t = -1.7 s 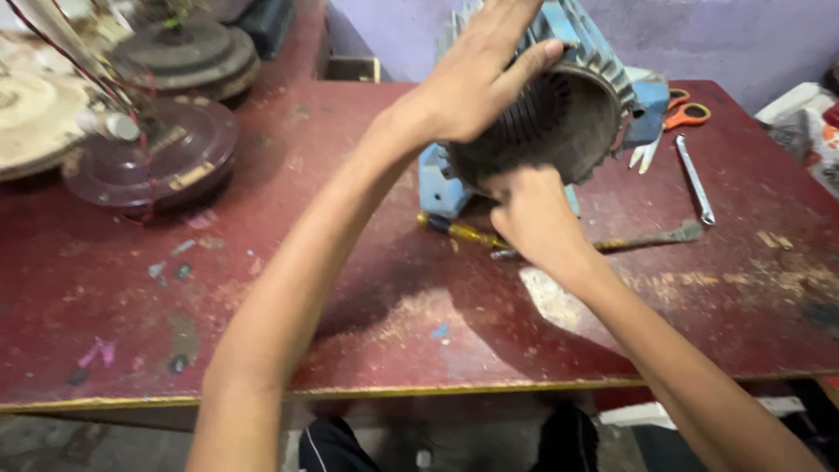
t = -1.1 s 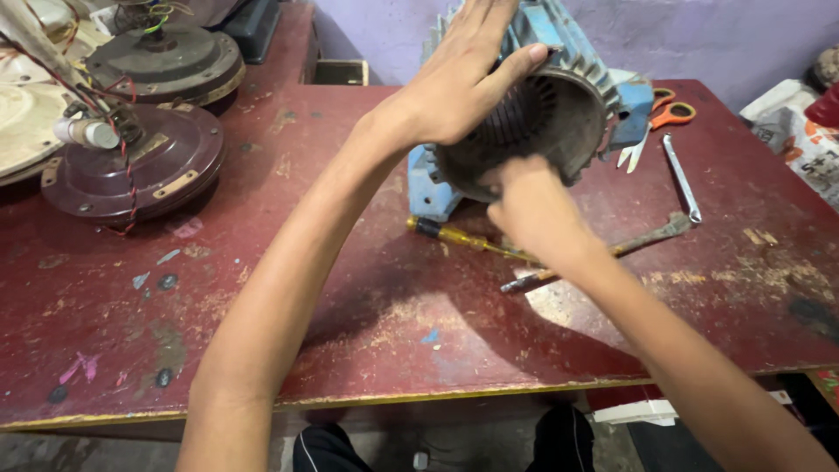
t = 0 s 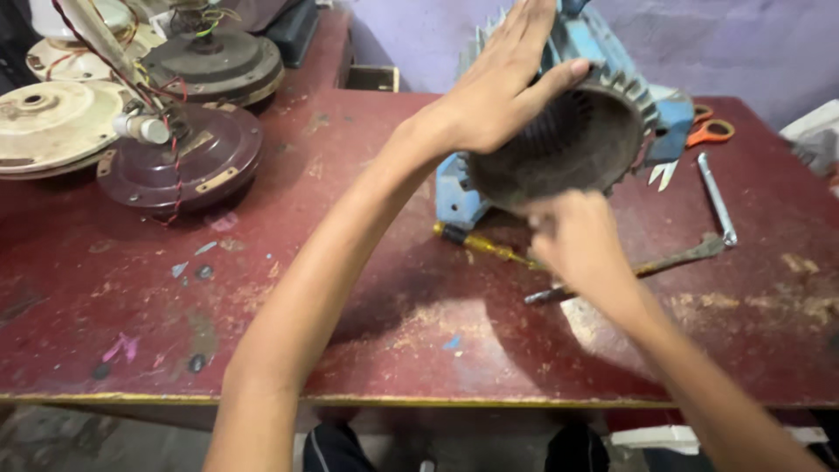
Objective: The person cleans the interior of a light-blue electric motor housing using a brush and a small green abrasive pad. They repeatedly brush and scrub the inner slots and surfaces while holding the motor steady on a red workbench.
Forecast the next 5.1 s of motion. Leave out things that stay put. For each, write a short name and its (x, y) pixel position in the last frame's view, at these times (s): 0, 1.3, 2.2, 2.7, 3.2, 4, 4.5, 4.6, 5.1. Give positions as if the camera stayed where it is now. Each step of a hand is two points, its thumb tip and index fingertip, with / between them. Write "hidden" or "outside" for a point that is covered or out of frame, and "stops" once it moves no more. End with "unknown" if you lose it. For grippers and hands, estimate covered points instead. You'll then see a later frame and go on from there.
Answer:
small green abrasive pad: (519, 210) (517, 200) (526, 210) (524, 210) (504, 197) (511, 211) (511, 213) (503, 196) (514, 207)
left hand: (575, 70)/outside (572, 74)/outside (568, 76)/outside (568, 77)/(551, 4) (570, 78)/(550, 7) (564, 81)/(537, 2) stops
right hand: (530, 229)/(506, 199) (526, 223)/(513, 198) (545, 253)/(533, 219) (544, 242)/(517, 205) (528, 235)/(506, 202) (536, 242)/(506, 208) (533, 242)/(508, 203) (525, 234)/(509, 198) (531, 246)/(512, 206)

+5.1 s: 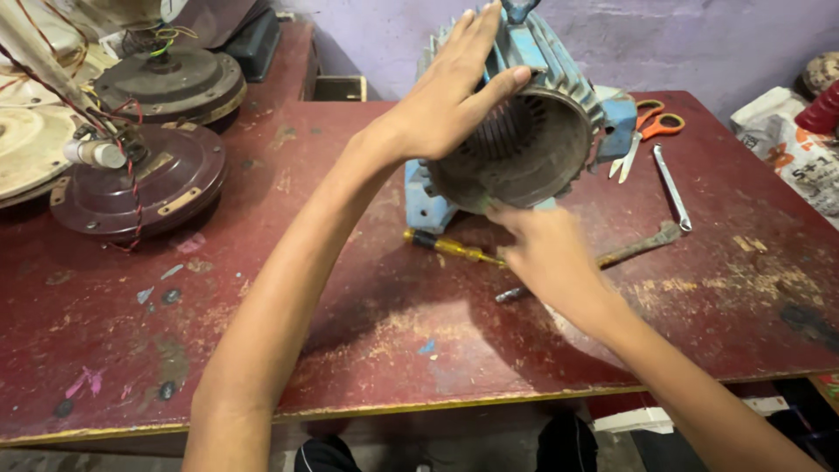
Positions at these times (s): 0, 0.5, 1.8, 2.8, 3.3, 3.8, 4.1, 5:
long paintbrush with orange handle: (603, 261) (603, 261) (603, 261) (603, 261) (603, 261) (603, 261) (608, 275) (683, 252)
small green abrasive pad: (486, 205) (490, 209) hidden hidden (616, 256) (588, 271) stops
left hand: (522, 76)/(492, 5) (521, 78)/(503, 6) (526, 76)/(497, 7) (517, 70)/outside (359, 158)/(359, 151) (408, 191)/(406, 183) (410, 189)/(406, 181) (414, 196)/(407, 191)
right hand: (504, 242)/(484, 203) (511, 249)/(493, 216) (496, 218)/(484, 201) (603, 252)/(580, 225) (566, 239)/(569, 223) (638, 214)/(653, 206) (621, 255)/(611, 242) (571, 185)/(570, 183)

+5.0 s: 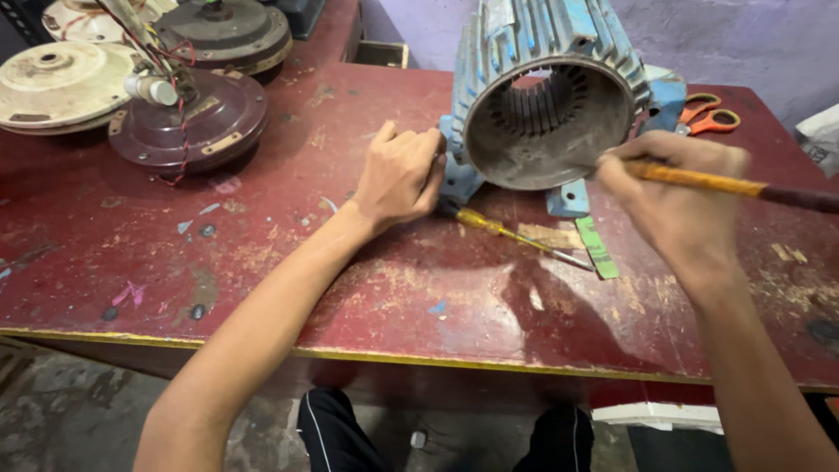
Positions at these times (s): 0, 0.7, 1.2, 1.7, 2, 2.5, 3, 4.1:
long paintbrush with orange handle: (695, 180) (665, 186) (697, 205) (677, 225) (677, 207) (651, 118) (695, 116) (674, 118)
right hand: (600, 162)/(599, 161) (576, 165)/(573, 160) (587, 192)/(580, 188) (568, 238)/(558, 231) (600, 165)/(611, 153) (553, 140)/(548, 146) (578, 144)/(581, 170) (577, 125)/(584, 158)

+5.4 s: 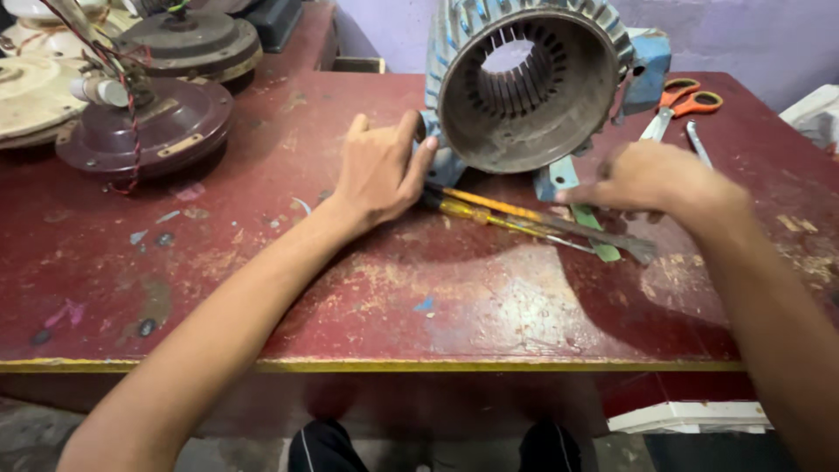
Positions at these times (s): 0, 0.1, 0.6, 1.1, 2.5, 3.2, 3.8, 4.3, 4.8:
small green abrasive pad: (594, 232) (594, 232) (613, 203) (645, 103) (494, 147) (494, 163) (501, 158) (486, 160) (481, 152)
left hand: (434, 144)/(416, 141) (436, 142)/(418, 139) (439, 145)/(423, 127) (437, 139)/(421, 119) (440, 139)/(426, 124) (453, 141)/(432, 131) (466, 137)/(433, 138) (467, 146)/(438, 136) (465, 145)/(435, 135)
right hand: (572, 206)/(624, 213) (562, 216)/(609, 217) (588, 173)/(605, 170) (654, 76)/(660, 54) (501, 163)/(496, 147) (517, 188)/(498, 168) (525, 169)/(508, 156) (510, 168)/(490, 156) (511, 165)/(489, 152)

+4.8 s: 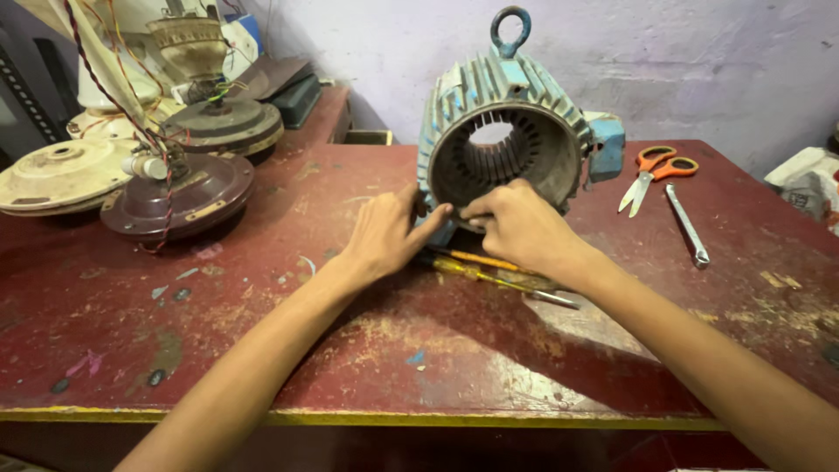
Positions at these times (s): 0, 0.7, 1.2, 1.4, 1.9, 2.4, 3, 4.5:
small green abrasive pad: (460, 215) (469, 215) (478, 220) (476, 226) (468, 218) (474, 215) (474, 218) (464, 218)
right hand: (488, 225)/(468, 214) (490, 220)/(475, 209) (500, 234)/(477, 220) (504, 244)/(479, 225) (495, 236)/(469, 219) (497, 236)/(478, 221) (494, 230)/(481, 221) (485, 229)/(468, 214)

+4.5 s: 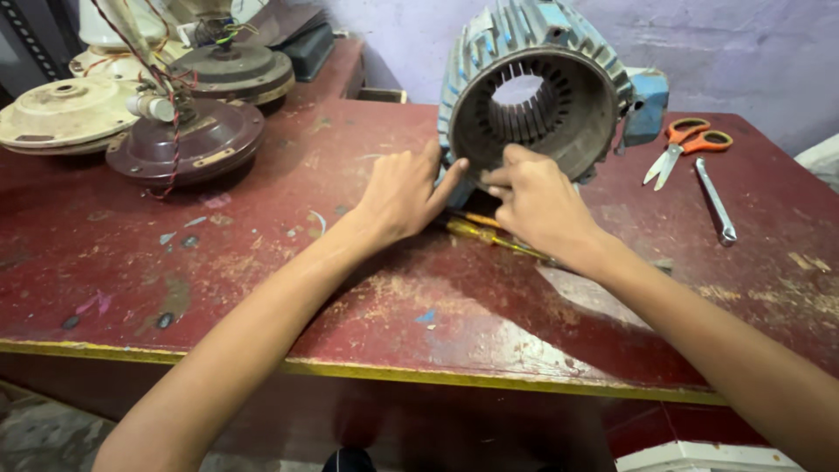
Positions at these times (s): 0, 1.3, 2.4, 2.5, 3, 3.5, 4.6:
small green abrasive pad: (484, 181) (491, 184) (512, 189) (510, 184) (506, 185) (509, 191) (507, 193)
right hand: (505, 194)/(488, 178) (507, 199)/(492, 187) (525, 202)/(529, 194) (525, 196)/(513, 190) stops

